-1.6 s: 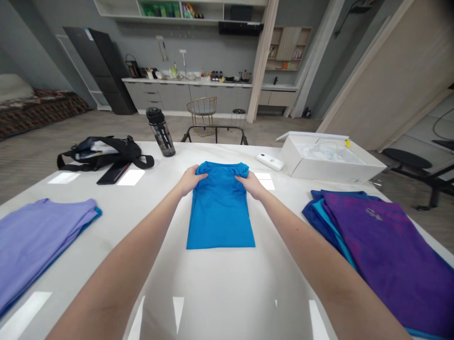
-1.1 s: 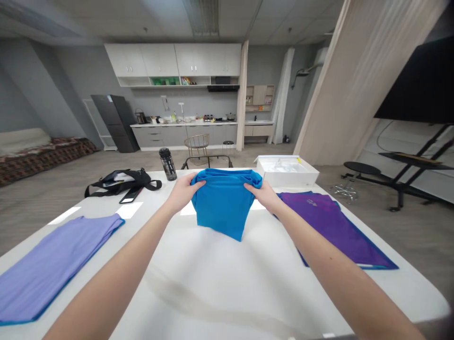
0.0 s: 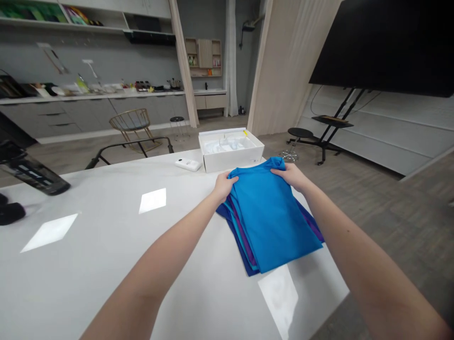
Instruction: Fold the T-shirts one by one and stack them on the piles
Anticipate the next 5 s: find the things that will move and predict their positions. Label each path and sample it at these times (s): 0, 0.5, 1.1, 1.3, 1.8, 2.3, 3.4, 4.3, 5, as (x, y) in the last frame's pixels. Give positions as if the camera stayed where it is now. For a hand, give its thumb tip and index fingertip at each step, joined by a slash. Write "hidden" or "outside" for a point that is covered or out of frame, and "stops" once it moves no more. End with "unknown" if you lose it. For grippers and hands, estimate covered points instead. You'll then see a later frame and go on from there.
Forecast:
folded bright blue T-shirt: (272, 213) (268, 218) (262, 210) (258, 215) (265, 238) stops
lavender printed T-shirt: outside outside outside outside outside outside (175, 259) (171, 250) (175, 244)
left hand: (240, 177)/(239, 175) (255, 189)/(253, 179) (278, 266)/(272, 238) (268, 322)/(265, 285) outside outside outside outside outside/(37, 330)
right hand: (271, 170)/(270, 169) (254, 182)/(251, 176) (278, 236)/(275, 218) (278, 249)/(276, 232) outside outside (172, 256)/(180, 244) (90, 304)/(105, 269) outside

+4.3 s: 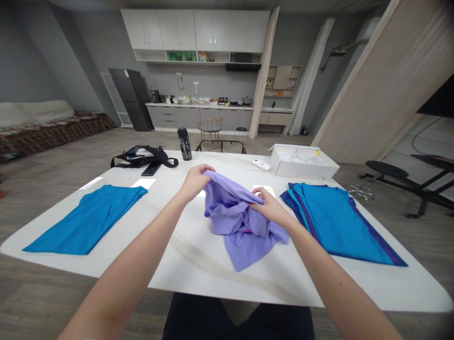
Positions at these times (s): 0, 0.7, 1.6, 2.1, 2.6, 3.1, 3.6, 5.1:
lavender printed T-shirt: (241, 219) (245, 214) (223, 240) hidden (225, 226) (223, 205) (222, 193) (221, 197)
left hand: (209, 178)/(215, 174) (233, 227)/(232, 204) (182, 156)/(192, 153) unknown
right hand: (251, 204)/(252, 195) (245, 175)/(244, 171) (278, 184)/(273, 182) unknown

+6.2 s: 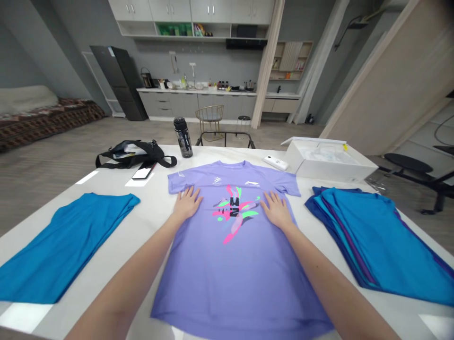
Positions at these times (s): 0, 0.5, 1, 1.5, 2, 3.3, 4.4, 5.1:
lavender printed T-shirt: (233, 222) (236, 227) (238, 233) (241, 239) (239, 239) (240, 250) (241, 247) (233, 227)
left hand: (201, 197)/(198, 189) (226, 285)/(231, 257) (188, 315)/(192, 297) (178, 310)/(185, 294) (168, 317)/(176, 302) outside/(166, 326) (188, 254)/(192, 241) (190, 179)/(188, 176)
right hand: (262, 202)/(266, 194) (270, 266)/(269, 245) (309, 333)/(301, 317) (322, 327)/(316, 309) (327, 320)/(317, 309) outside/(338, 339) (301, 267)/(297, 261) (284, 181)/(288, 180)

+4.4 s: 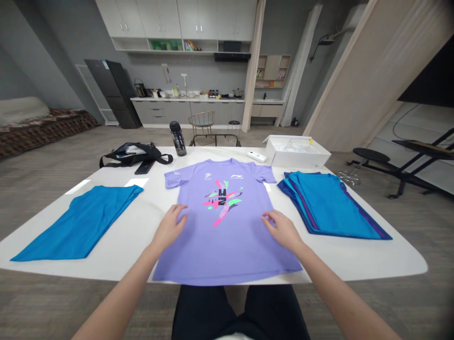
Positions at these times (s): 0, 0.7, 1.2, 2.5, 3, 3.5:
left hand: (185, 215)/(188, 209) (185, 172)/(183, 170) (201, 168)/(198, 166) (217, 195)/(216, 186) (222, 231)/(223, 215) (201, 244)/(197, 228)
right hand: (264, 218)/(263, 217) (262, 170)/(266, 170) (241, 165)/(244, 163) (247, 188)/(252, 182) (254, 213)/(256, 202) (251, 251)/(251, 232)

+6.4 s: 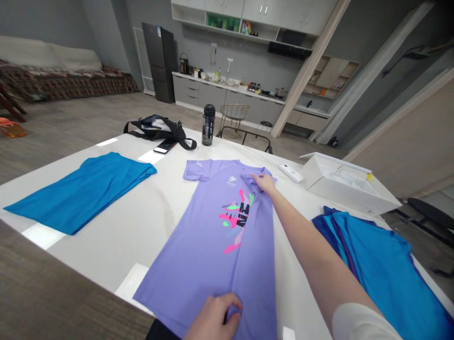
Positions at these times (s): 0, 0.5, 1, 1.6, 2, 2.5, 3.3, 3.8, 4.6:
lavender printed T-shirt: (223, 234) (225, 237) (230, 236) (231, 237) (235, 238) (231, 228) (230, 225) (229, 224) (227, 238)
left hand: (237, 318)/(240, 312) (241, 323)/(241, 317) (250, 334)/(248, 325) outside (244, 233)/(245, 227) (252, 175)/(248, 168) (239, 167)/(237, 162) (236, 170)/(238, 164) (248, 213)/(252, 201)
right hand: (253, 176)/(257, 177) (251, 194)/(249, 188) outside/(253, 321) outside (275, 308)/(268, 302) (277, 190)/(279, 182) (265, 176)/(266, 172) (257, 179)/(258, 174) (252, 219)/(253, 208)

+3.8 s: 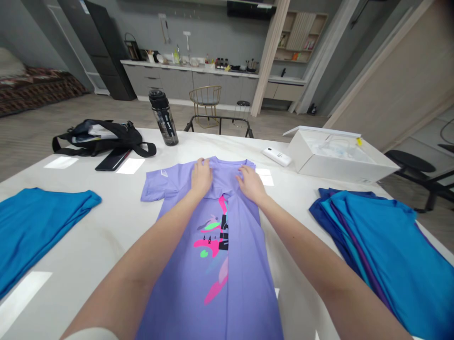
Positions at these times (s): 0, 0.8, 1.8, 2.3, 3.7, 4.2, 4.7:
lavender printed T-shirt: (214, 241) (212, 265) (208, 324) outside (199, 251) (217, 251) (221, 249)
left hand: (210, 170)/(211, 162) (232, 227)/(235, 209) outside outside (167, 179)/(171, 167) (211, 182)/(213, 178) (228, 184)/(226, 184)
right hand: (237, 176)/(238, 169) (239, 233)/(239, 215) outside outside (162, 163)/(165, 167) unknown

